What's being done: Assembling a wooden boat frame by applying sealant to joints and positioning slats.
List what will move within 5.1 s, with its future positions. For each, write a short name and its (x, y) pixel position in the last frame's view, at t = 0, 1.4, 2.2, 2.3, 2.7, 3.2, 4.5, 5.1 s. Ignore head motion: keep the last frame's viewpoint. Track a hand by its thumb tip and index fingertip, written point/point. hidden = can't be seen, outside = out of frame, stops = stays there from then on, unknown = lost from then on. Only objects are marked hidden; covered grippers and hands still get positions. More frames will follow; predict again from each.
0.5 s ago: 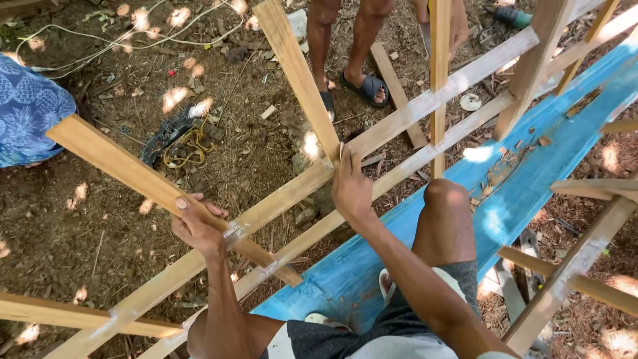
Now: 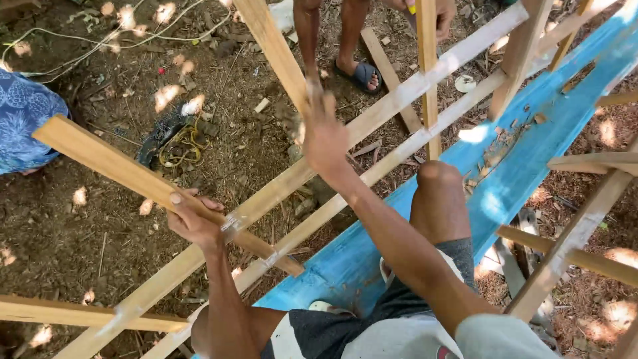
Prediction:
small folded piece of sandpaper: (313, 88) (335, 161) (348, 159) (349, 158) (344, 176) (349, 178) (341, 162) (350, 177)
right hand: (308, 114)/(306, 102) (332, 178)/(330, 159) (343, 170)/(345, 153) (346, 178)/(349, 159) (341, 184)/(347, 164) (349, 180)/(350, 168) (341, 173)/(345, 155) (350, 184)/(351, 168)

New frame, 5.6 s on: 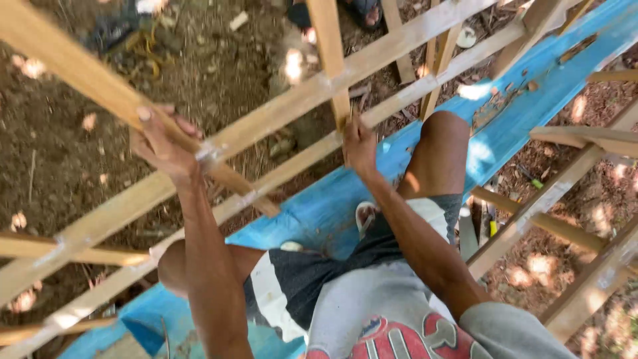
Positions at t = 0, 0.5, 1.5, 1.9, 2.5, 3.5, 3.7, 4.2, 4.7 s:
small folded piece of sandpaper: (351, 119) (352, 161) (336, 129) (330, 125) (336, 104) (349, 139) (361, 143) (346, 153) (346, 149)
left hand: (134, 118)/(166, 108) (141, 118)/(164, 112) (144, 120)/(159, 109) (143, 123)/(158, 112) (147, 124)/(164, 112) (141, 127)/(166, 118) (143, 127)/(155, 115) (141, 125)/(152, 109) (135, 123)/(145, 108)
right hand: (351, 121)/(352, 106) (362, 160)/(351, 154) (333, 134)/(334, 125) (328, 125)/(329, 120) (330, 107)/(332, 108) (348, 139)/(347, 133) (364, 146)/(362, 147) (353, 157)/(354, 138) (346, 149)/(350, 130)

